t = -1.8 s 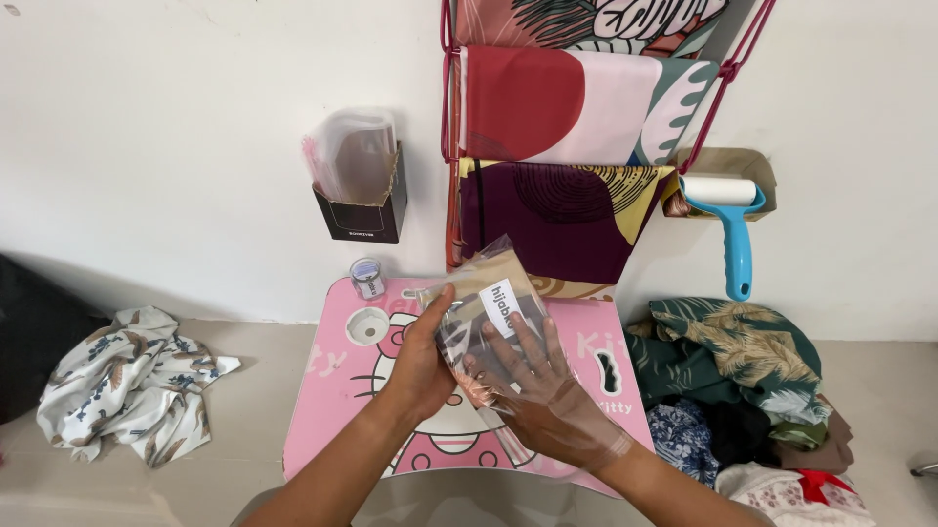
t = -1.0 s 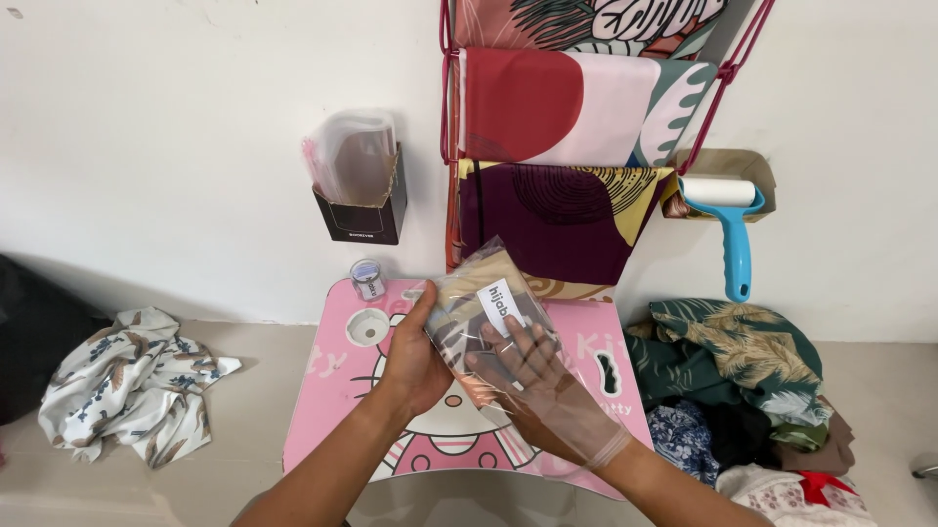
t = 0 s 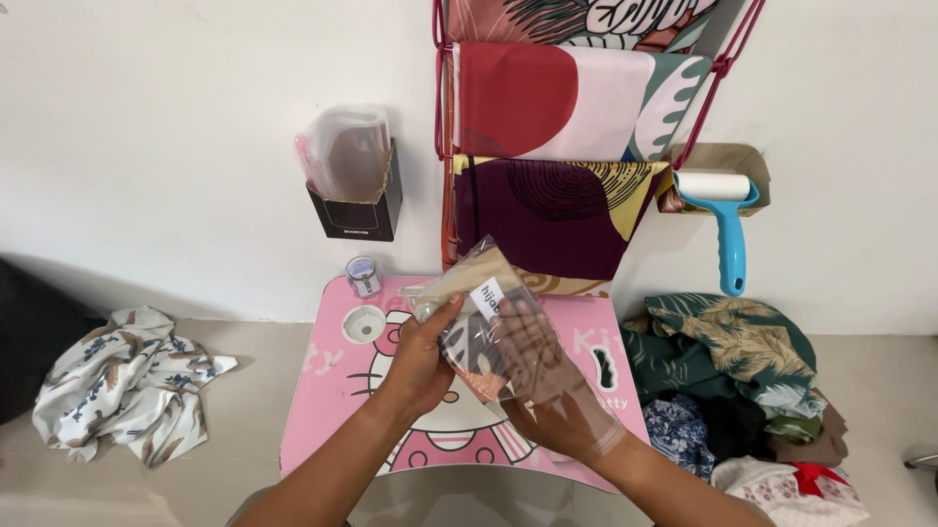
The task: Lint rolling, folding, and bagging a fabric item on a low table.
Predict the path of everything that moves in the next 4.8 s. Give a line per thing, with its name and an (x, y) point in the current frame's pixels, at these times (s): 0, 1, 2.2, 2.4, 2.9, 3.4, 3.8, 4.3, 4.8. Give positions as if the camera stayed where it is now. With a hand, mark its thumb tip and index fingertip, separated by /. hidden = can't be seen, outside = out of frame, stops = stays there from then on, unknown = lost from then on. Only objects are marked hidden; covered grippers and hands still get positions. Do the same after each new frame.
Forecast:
clear plastic bag with folded patterned fabric and label: (482, 322) (483, 325) (483, 325) (487, 325) (483, 323) (447, 296) (473, 301) (535, 291) (523, 306)
left hand: (462, 296)/(470, 294) (460, 295)/(468, 300) (474, 303)/(475, 303) (475, 307)/(475, 303) (470, 300)/(470, 300) (405, 276)/(409, 271) (426, 286)/(453, 277) (415, 280)/(419, 264) (501, 320)/(492, 296)
right hand: (491, 387)/(495, 326) (489, 383)/(492, 325) (506, 386)/(485, 339) (501, 405)/(468, 364) (504, 357)/(502, 310) (550, 372)/(528, 352) (472, 385)/(464, 348) (569, 316)/(568, 285) (549, 318)/(550, 305)

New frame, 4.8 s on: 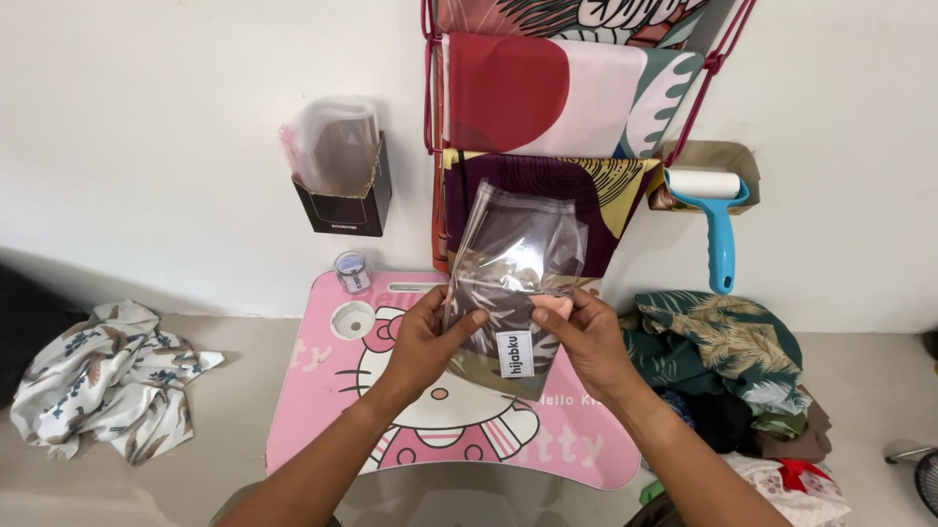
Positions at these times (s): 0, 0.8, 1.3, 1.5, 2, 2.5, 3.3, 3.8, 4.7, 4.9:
clear plastic bag with folded patterned fabric and label: (510, 300) (495, 312) (495, 316) (493, 317) (494, 319) (493, 323) (488, 336) stops
left hand: (487, 313)/(478, 290) (477, 303)/(471, 293) (467, 295)/(466, 293) (463, 292)/(461, 293) (462, 296)/(459, 299) (458, 300)/(454, 300) (455, 331)/(450, 311) (450, 320)/(448, 309) stops
right hand: (536, 312)/(537, 299) (541, 296)/(532, 286) (550, 296)/(546, 291) (545, 297)/(544, 286) (548, 299)/(547, 287) (537, 306)/(536, 300) (535, 321)/(535, 314) stops

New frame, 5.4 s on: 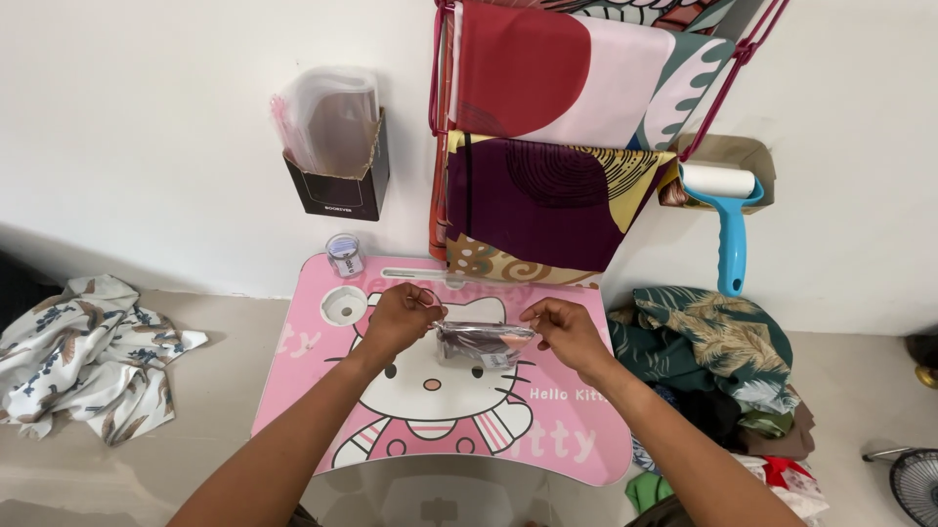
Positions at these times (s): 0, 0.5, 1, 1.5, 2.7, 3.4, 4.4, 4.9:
clear plastic bag with folded patterned fabric and label: (481, 341) (479, 346) (477, 345) (478, 345) (484, 359) (476, 361) stops
left hand: (440, 313)/(434, 304) (446, 326)/(438, 320) (442, 332)/(442, 307) (463, 368)/(461, 335) (476, 341)/(455, 323) (483, 370)/(476, 325) unknown
right hand: (531, 321)/(522, 315) (528, 334)/(516, 331) (512, 364)/(519, 344) (512, 362)/(514, 335) (506, 355)/(510, 334) (471, 405)/(475, 323) stops

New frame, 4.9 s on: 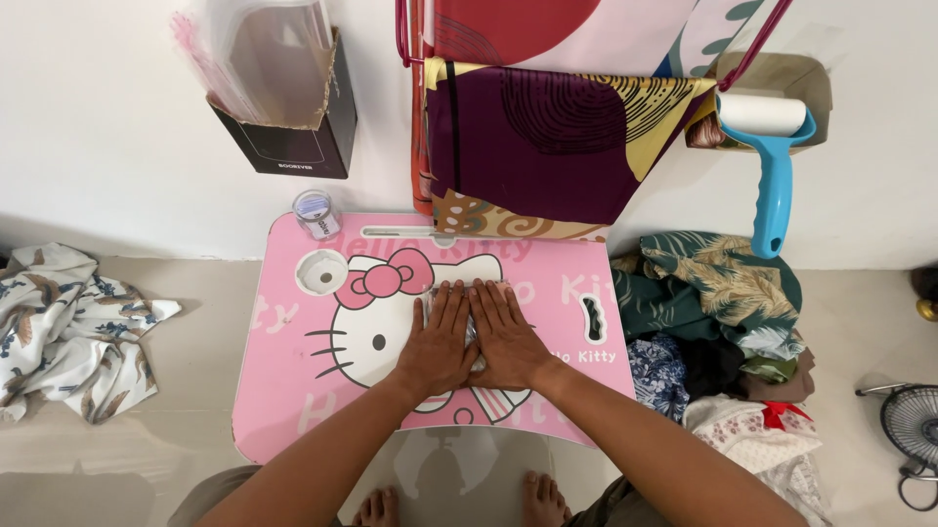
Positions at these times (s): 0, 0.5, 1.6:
left hand: (476, 345)/(468, 296) (475, 346)/(468, 298) (458, 320)/(420, 267)
right hand: (463, 381)/(468, 294) (464, 383)/(468, 294) (490, 317)/(517, 318)

